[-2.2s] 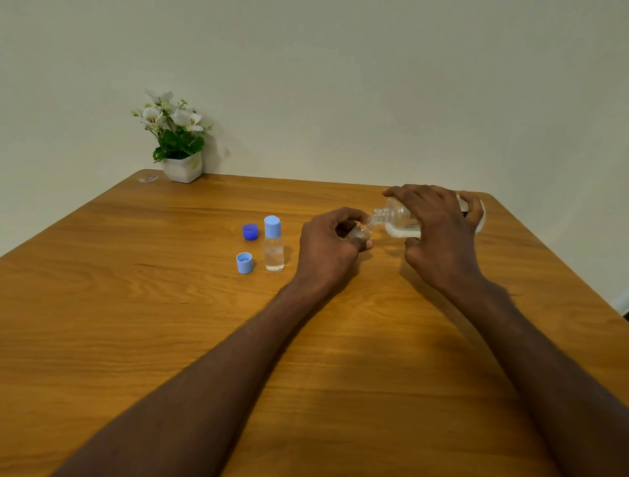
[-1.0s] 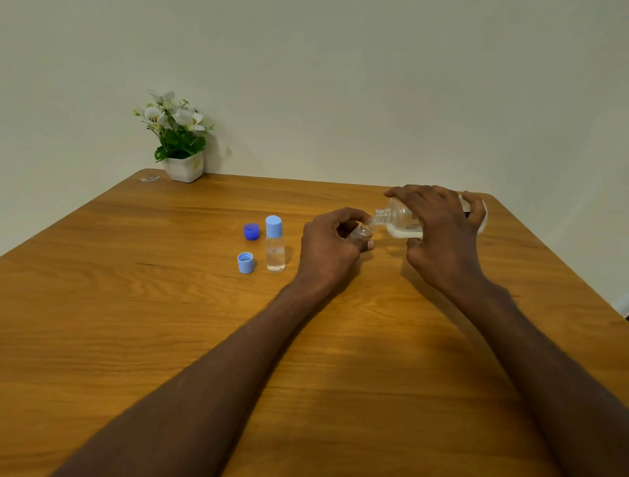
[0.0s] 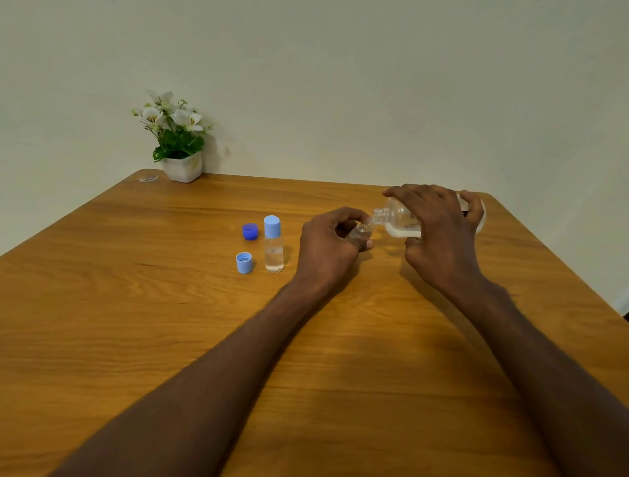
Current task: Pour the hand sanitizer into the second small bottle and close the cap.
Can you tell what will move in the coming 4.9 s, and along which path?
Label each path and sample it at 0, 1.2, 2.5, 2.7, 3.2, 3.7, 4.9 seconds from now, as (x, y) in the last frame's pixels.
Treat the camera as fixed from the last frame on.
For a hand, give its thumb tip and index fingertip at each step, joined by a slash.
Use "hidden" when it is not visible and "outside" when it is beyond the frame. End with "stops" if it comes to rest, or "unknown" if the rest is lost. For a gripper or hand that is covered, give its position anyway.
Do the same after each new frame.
large clear sanitizer bottle with blue label: (430, 216) (429, 217) (417, 219) stops
small clear bottle: (358, 237) (360, 237) (361, 229) (360, 225) (279, 231) (172, 248) (343, 236)
light blue cap: (244, 263) (244, 263) (244, 263) (244, 263) hidden hidden (382, 191)
left hand: (369, 240)/(366, 216) (372, 240)/(366, 216) (375, 228)/(361, 205) (375, 224)/(359, 200) (297, 231)/(280, 200) (186, 245)/(171, 223) (356, 232)/(341, 208)
right hand: (409, 246)/(391, 190) (405, 245)/(392, 187) (426, 192)/(462, 172) (459, 188)/(472, 179) (359, 246)/(357, 236) (232, 271)/(220, 240) (385, 192)/(374, 177)

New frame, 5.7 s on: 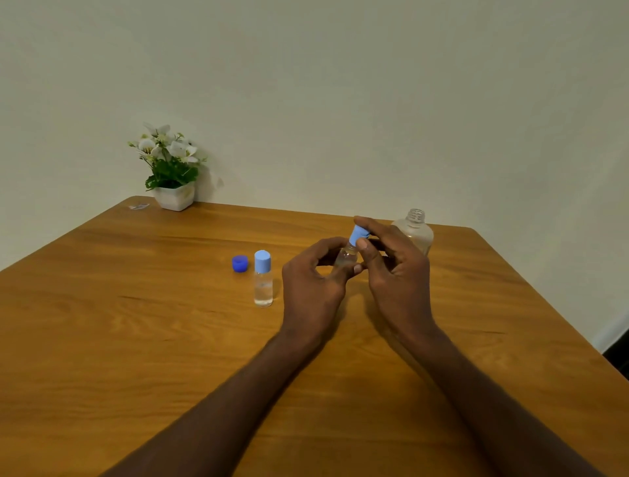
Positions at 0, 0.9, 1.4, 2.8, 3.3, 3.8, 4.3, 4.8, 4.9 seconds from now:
light blue cap: (359, 235) (357, 244) stops
right hand: (364, 240)/(364, 217) (361, 244)/(364, 226) (362, 246)/(364, 226) (362, 251)/(360, 226) (359, 249)/(363, 220) (359, 249)/(362, 226) (360, 253)/(358, 225) (365, 253)/(352, 237) (366, 253)/(352, 235)

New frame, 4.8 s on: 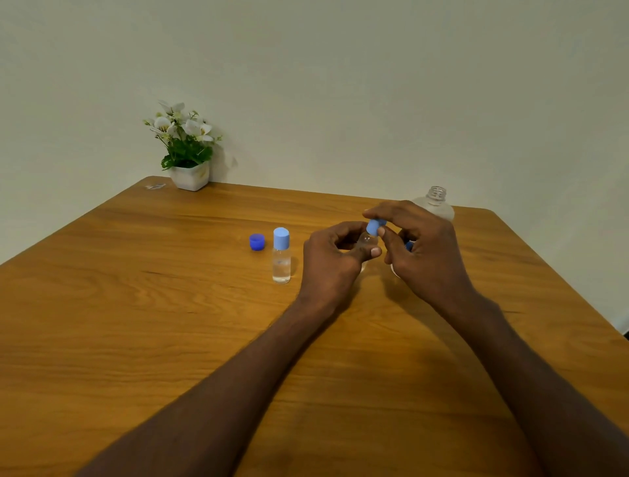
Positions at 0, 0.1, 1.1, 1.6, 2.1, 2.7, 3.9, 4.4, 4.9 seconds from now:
left hand: (377, 246)/(368, 220) (376, 247)/(369, 221) (379, 246)/(371, 223) (377, 245)/(373, 224) (376, 246)/(372, 225) (379, 247)/(371, 225) (377, 247)/(372, 226) (376, 245)/(371, 224) (370, 252)/(356, 221)
right hand: (384, 230)/(371, 213) (385, 230)/(371, 212) (377, 229)/(378, 208) (377, 227)/(381, 205) (377, 226)/(384, 201) (380, 222)/(384, 202) (375, 228)/(377, 208) (375, 226)/(380, 203) (370, 232)/(368, 221)

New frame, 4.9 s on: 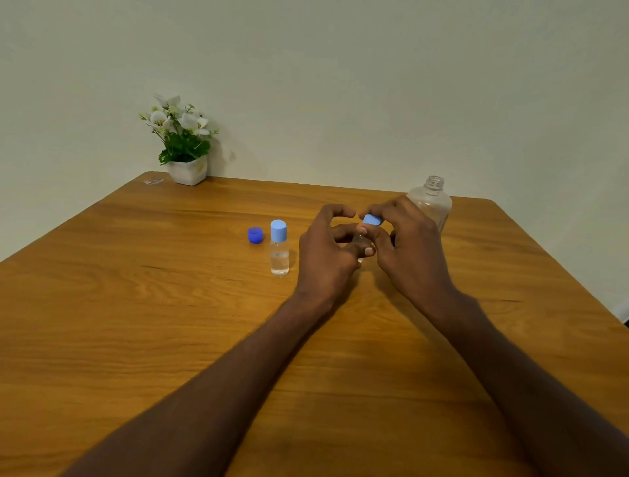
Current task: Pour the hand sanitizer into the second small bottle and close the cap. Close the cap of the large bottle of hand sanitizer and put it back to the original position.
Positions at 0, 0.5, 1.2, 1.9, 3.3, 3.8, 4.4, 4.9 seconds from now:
large clear sanitizer bottle with blue label: (423, 223) (423, 223) (423, 223) (415, 227) (396, 222) (396, 224) (395, 222) (402, 221)
small clear bottle: (362, 243) (349, 254) stops
light blue cap: (371, 223) (356, 231) (352, 233) stops
dark blue cap: (255, 235) (255, 235) (255, 235) (255, 235) (413, 157) (415, 169) stops
left hand: (367, 244)/(353, 213) (347, 251)/(339, 234) (348, 260)/(328, 223) (216, 197)/(221, 207) (419, 165)/(415, 154) (410, 178)/(410, 171) (408, 186)/(409, 161) (378, 142)/(375, 137)
right hand: (367, 224)/(366, 213) (356, 234)/(353, 218) (359, 228)/(371, 199) (390, 232)/(436, 198) (373, 229)/(408, 198) (372, 230)/(410, 197) (371, 229)/(409, 197) (379, 225)/(414, 197)

